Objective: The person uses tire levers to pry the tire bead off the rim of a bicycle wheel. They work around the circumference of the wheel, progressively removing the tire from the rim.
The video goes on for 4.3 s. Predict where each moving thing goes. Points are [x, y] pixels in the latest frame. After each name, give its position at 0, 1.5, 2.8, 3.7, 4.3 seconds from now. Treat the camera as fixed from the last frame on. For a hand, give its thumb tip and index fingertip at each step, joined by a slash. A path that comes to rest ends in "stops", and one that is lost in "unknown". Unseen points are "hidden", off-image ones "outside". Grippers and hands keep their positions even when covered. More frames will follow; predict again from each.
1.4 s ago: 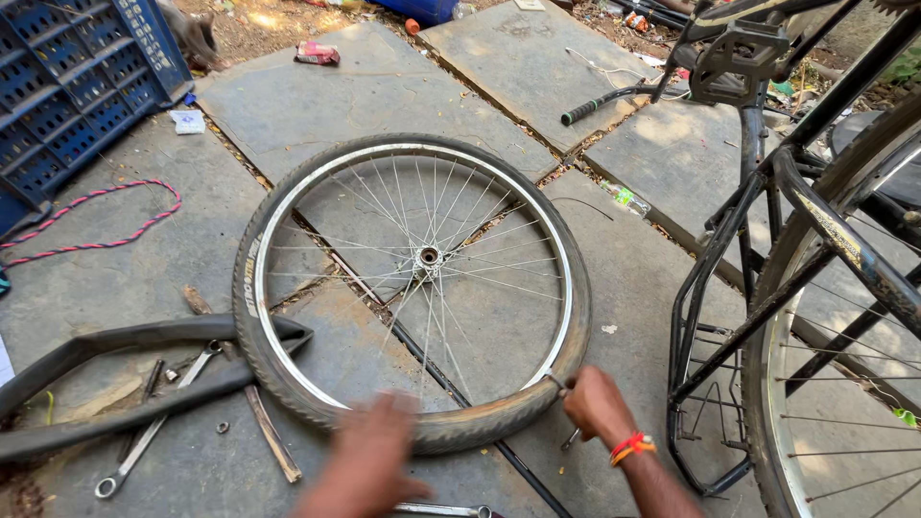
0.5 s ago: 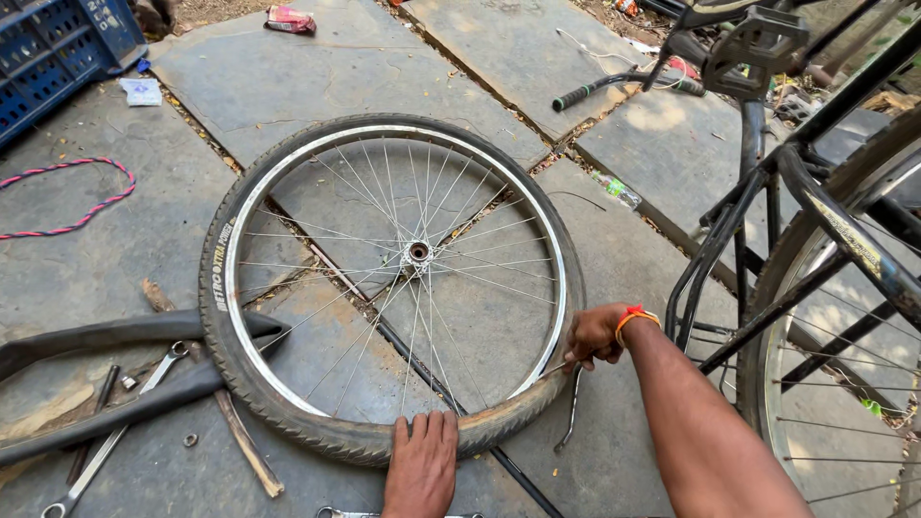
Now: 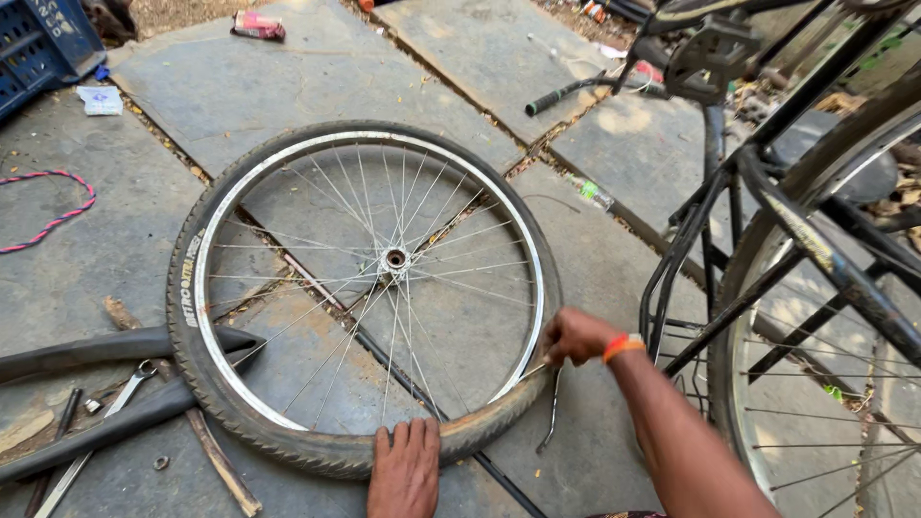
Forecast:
dark metal tire lever: [537, 370] [545, 375] [519, 392] [498, 435] [504, 393]
right hand: [547, 360]/[550, 359] [563, 365]/[560, 365] [518, 403]/[533, 395] [499, 454]/[506, 435] [519, 378]/[525, 380]

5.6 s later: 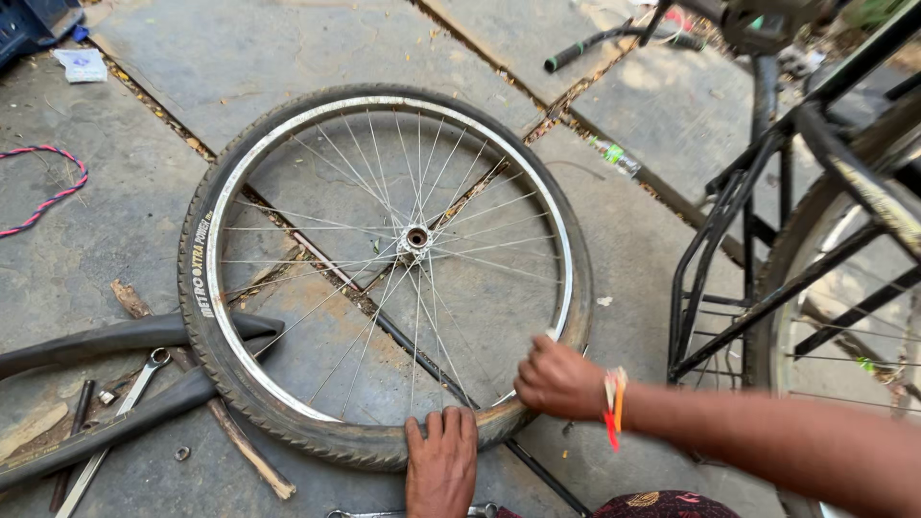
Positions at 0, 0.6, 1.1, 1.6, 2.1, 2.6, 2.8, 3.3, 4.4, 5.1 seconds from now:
bicycle wheel with tire: [387, 270] [394, 279] [400, 279] [394, 279] [394, 287] [391, 283] [398, 279] [413, 279] stops
dark metal tire lever: hidden hidden [536, 419] [529, 416] [534, 408] [525, 411] [531, 408] [547, 400] [513, 424] [521, 409]
left hand: [466, 443]/[459, 409] [460, 448]/[456, 414] [464, 447]/[462, 409] [481, 463]/[481, 408] [495, 462]/[467, 410] [487, 435]/[475, 400] [494, 434]/[484, 398] [515, 441]/[510, 404] [505, 432]/[499, 411] [455, 474]/[445, 422]
right hand: [529, 391]/[537, 384] [539, 380]/[549, 380] [556, 444]/[560, 440] [533, 426]/[550, 428] [548, 418]/[539, 405] [536, 415]/[541, 409] [509, 426]/[517, 417] [573, 387]/[565, 375] [497, 407]/[499, 406] [531, 398]/[522, 400]

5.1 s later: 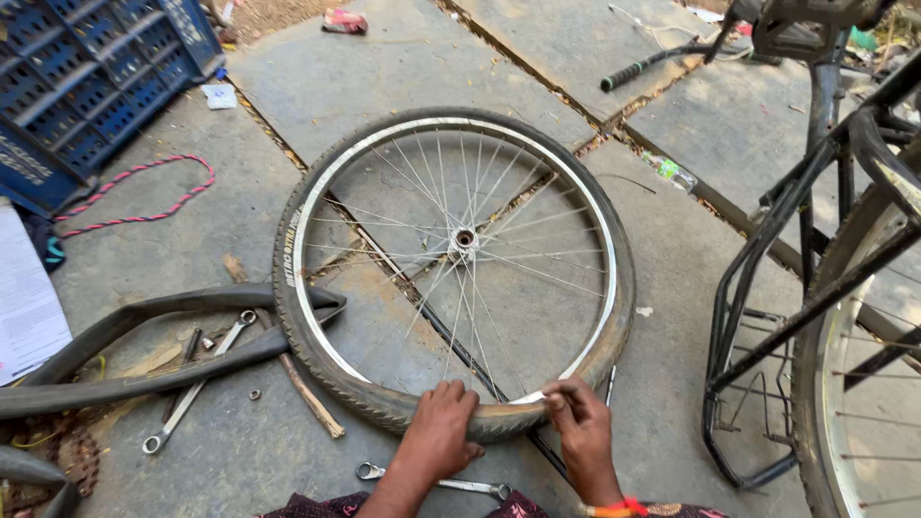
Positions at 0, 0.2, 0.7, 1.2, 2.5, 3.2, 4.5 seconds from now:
dark metal tire lever: [544, 400] [561, 387] [580, 372] hidden [504, 399] [490, 386] [508, 395]
silver metal tire lever: [612, 383] [612, 383] [612, 383] [612, 383] [551, 454] [511, 396] [466, 367]
left hand: [478, 454]/[474, 405] [481, 454]/[475, 406] [481, 451]/[476, 405] [477, 441]/[483, 404] [503, 411]/[504, 390] [483, 387]/[496, 380] [441, 394]/[449, 372]
right hand: [554, 391]/[546, 393] [570, 367]/[561, 382] [626, 328]/[614, 335] [488, 414]/[492, 414] [570, 431]/[573, 415] [499, 399]/[493, 374] [517, 410]/[507, 398]

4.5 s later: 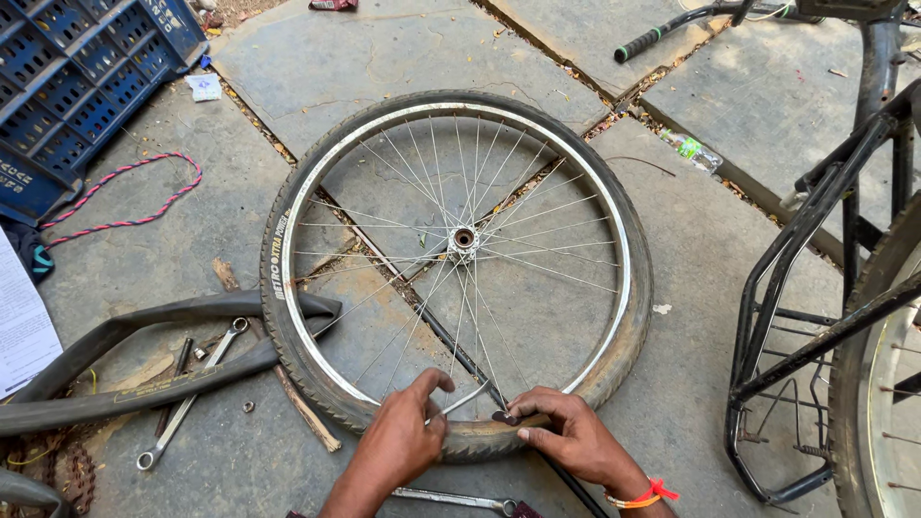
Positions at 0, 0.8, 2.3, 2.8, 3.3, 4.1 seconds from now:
dark metal tire lever: [512, 419] [514, 416] [507, 412] [508, 412] [507, 409] [512, 400]
silver metal tire lever: [460, 401] [482, 401] [496, 378] [502, 393] [497, 393] [492, 408]
left hand: [437, 421]/[446, 395] [456, 393]/[470, 387] [498, 346]/[497, 352] [494, 337]/[492, 321] [492, 344]/[492, 330] [483, 384]/[485, 382]
right hand: [523, 436]/[512, 421] [530, 432]/[514, 420] [527, 432]/[512, 417] [514, 422]/[523, 415] [509, 414]/[522, 415] [515, 401]/[524, 404]

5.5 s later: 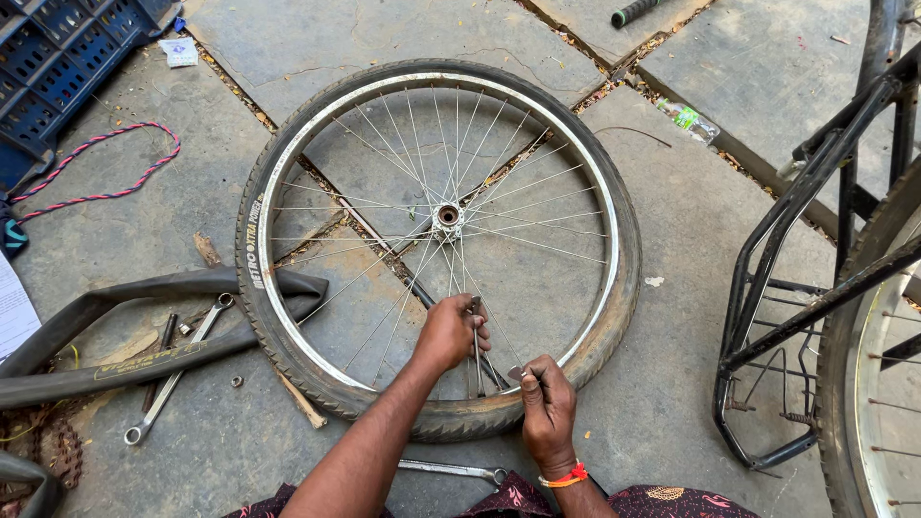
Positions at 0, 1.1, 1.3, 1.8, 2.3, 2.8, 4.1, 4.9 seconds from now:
bicycle wheel with tire: [439, 248] [437, 259] [412, 275] [414, 270] [394, 237] [389, 239] [445, 194] [489, 157]
dark metal tire lever: [518, 374] [523, 373] [530, 375] [529, 350] [526, 308] [529, 294] [564, 319] [570, 329]
silver metal tire lever: [476, 345] [479, 379] [486, 375] [502, 365] [499, 310] [512, 317] hidden [530, 361]
left hand: [478, 318]/[485, 321] [463, 373]/[471, 405] [464, 380]/[474, 411] [484, 346]/[505, 369] [517, 339]/[490, 294] [512, 338]/[502, 298] [529, 359]/[520, 329] [537, 371]/[528, 350]
right hand: [527, 371]/[526, 383] [537, 377]/[530, 380] [539, 376]/[534, 382] [526, 347]/[535, 351] [536, 305]/[530, 310] [510, 307]/[519, 297] [594, 250]/[586, 274] [642, 287]/[625, 313]

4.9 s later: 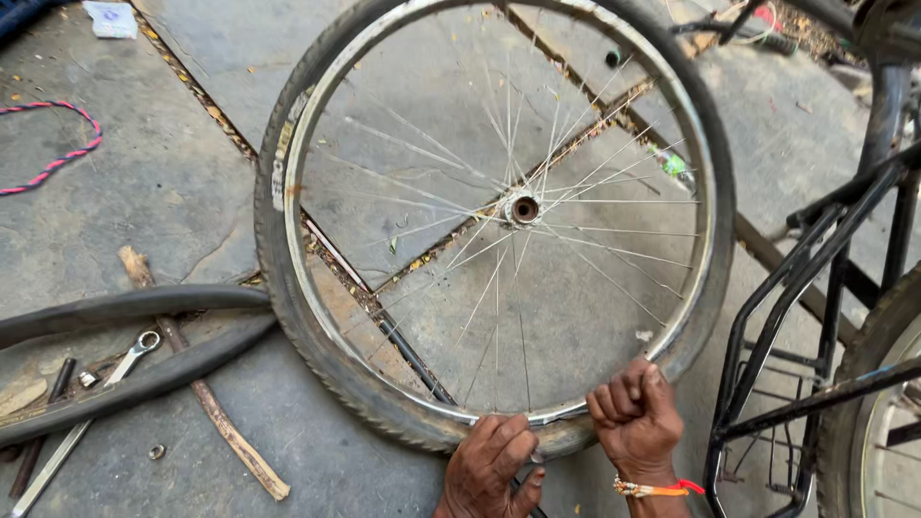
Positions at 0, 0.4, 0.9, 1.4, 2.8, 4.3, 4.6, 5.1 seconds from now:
bicycle wheel with tire: [497, 213] [520, 245] [520, 266] [513, 269] [525, 256] [559, 290] [564, 305] [573, 311]
dark metal tire lever: [576, 413] [568, 421] [579, 426] [573, 419] [533, 395] [558, 401] [601, 375] [552, 406]
silver metal tire lever: [534, 456] hidden hidden hidden [533, 431] hidden [518, 434] [516, 418]
left hand: [543, 470]/[531, 442] [537, 461]/[524, 428] [546, 456]/[534, 420] [542, 459]/[531, 422] [534, 444]/[536, 416] [520, 443]/[525, 418] [516, 446]/[523, 423] [501, 441]/[520, 411]
right hand: [659, 370]/[639, 398] [646, 359]/[628, 393] [671, 363]/[649, 389] [645, 343]/[628, 358] [567, 304]/[556, 326] [648, 394]/[646, 411] [640, 371]/[625, 381] [550, 465]/[541, 447]

